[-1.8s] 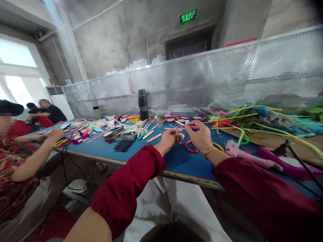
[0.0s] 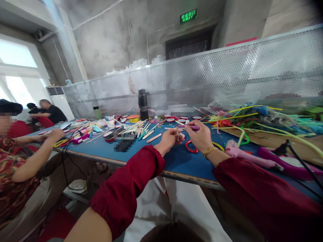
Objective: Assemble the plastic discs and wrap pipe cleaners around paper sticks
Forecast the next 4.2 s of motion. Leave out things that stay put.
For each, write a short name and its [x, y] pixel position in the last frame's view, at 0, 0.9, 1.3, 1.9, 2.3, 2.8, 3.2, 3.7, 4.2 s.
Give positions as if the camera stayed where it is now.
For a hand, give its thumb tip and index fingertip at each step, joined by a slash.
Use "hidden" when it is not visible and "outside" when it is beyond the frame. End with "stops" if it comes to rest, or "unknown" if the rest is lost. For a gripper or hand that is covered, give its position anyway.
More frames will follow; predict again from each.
right hand: [186, 126]/[187, 129] [186, 126]/[187, 128] [186, 126]/[187, 128] [186, 125]/[185, 125] [186, 126]/[186, 125] [188, 121]/[189, 124] [189, 122]/[193, 125] stops

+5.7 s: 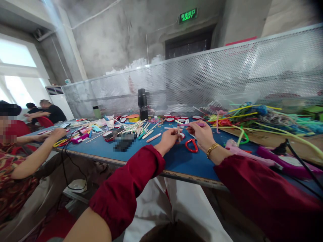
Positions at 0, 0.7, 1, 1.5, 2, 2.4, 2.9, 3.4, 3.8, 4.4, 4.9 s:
small flat wooden stick: [179, 133] [178, 134] [177, 133] [177, 135] [176, 135] [176, 135] [176, 134] [176, 135] [176, 134] [175, 132] [169, 127]
purple marker: [196, 124] [196, 124] [195, 125] [190, 129] [192, 127] [192, 127] [192, 127] [192, 128] [191, 127] [190, 123] [181, 118]
left hand: [182, 135]/[182, 132] [182, 135]/[182, 133] [181, 135]/[180, 134] [179, 137]/[179, 134] [179, 136]/[179, 133] [178, 137]/[179, 134] [178, 137]/[179, 133] [180, 138]/[179, 133] [178, 138]/[179, 134] [177, 132]/[177, 131] [171, 130]/[171, 127]
right hand: [188, 123]/[192, 125] [188, 123]/[192, 125] [187, 124]/[189, 126] [183, 128]/[184, 129] [185, 126]/[187, 128] [185, 126]/[186, 127] [185, 126]/[186, 127] [184, 126]/[186, 127] [184, 126]/[186, 128] [182, 122]/[183, 124] [175, 118]/[176, 120]

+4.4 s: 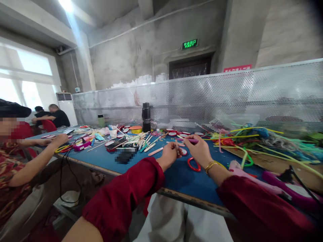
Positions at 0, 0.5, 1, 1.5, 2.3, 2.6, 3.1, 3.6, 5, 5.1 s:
small flat wooden stick: [177, 148] [171, 142] [172, 147] stops
purple marker: [192, 141] [183, 135] [187, 138] [188, 137] [187, 138] [187, 138] stops
left hand: [179, 148]/[179, 147] [173, 146]/[173, 142] [175, 150]/[174, 147] [177, 146]/[175, 148] stops
right hand: [184, 139]/[185, 141] [178, 134]/[178, 136] [180, 139]/[181, 139] [184, 137]/[185, 139] stops

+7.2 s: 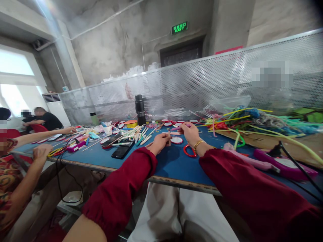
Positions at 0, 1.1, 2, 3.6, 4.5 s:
left hand: [174, 136]/[170, 139] [174, 136]/[170, 140] [171, 136]/[170, 138] [170, 134]/[168, 138] [178, 136]/[178, 140]
right hand: [179, 126]/[181, 127] [179, 126]/[181, 127] [182, 123]/[183, 125] [185, 135]/[186, 136] unknown

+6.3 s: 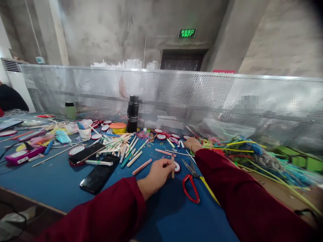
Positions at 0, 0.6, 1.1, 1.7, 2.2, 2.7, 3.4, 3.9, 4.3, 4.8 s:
small flat wooden stick: [173, 167] [175, 168] [168, 161] [169, 161] [172, 161] stops
pale yellow marker: [171, 143] [171, 143] [173, 133] [196, 147] [200, 165] [193, 169] stops
left hand: [178, 165]/[177, 169] [179, 166]/[178, 171] [171, 159]/[172, 161] [176, 165]/[175, 164] [180, 166]/[177, 167] [176, 166]/[176, 166] [177, 167]/[177, 166] stops
right hand: [185, 143]/[185, 141] [174, 139]/[176, 141] [175, 138]/[177, 140] [199, 146]/[207, 150] [189, 158]/[187, 159] [186, 162]/[183, 161] [183, 162]/[185, 166] stops

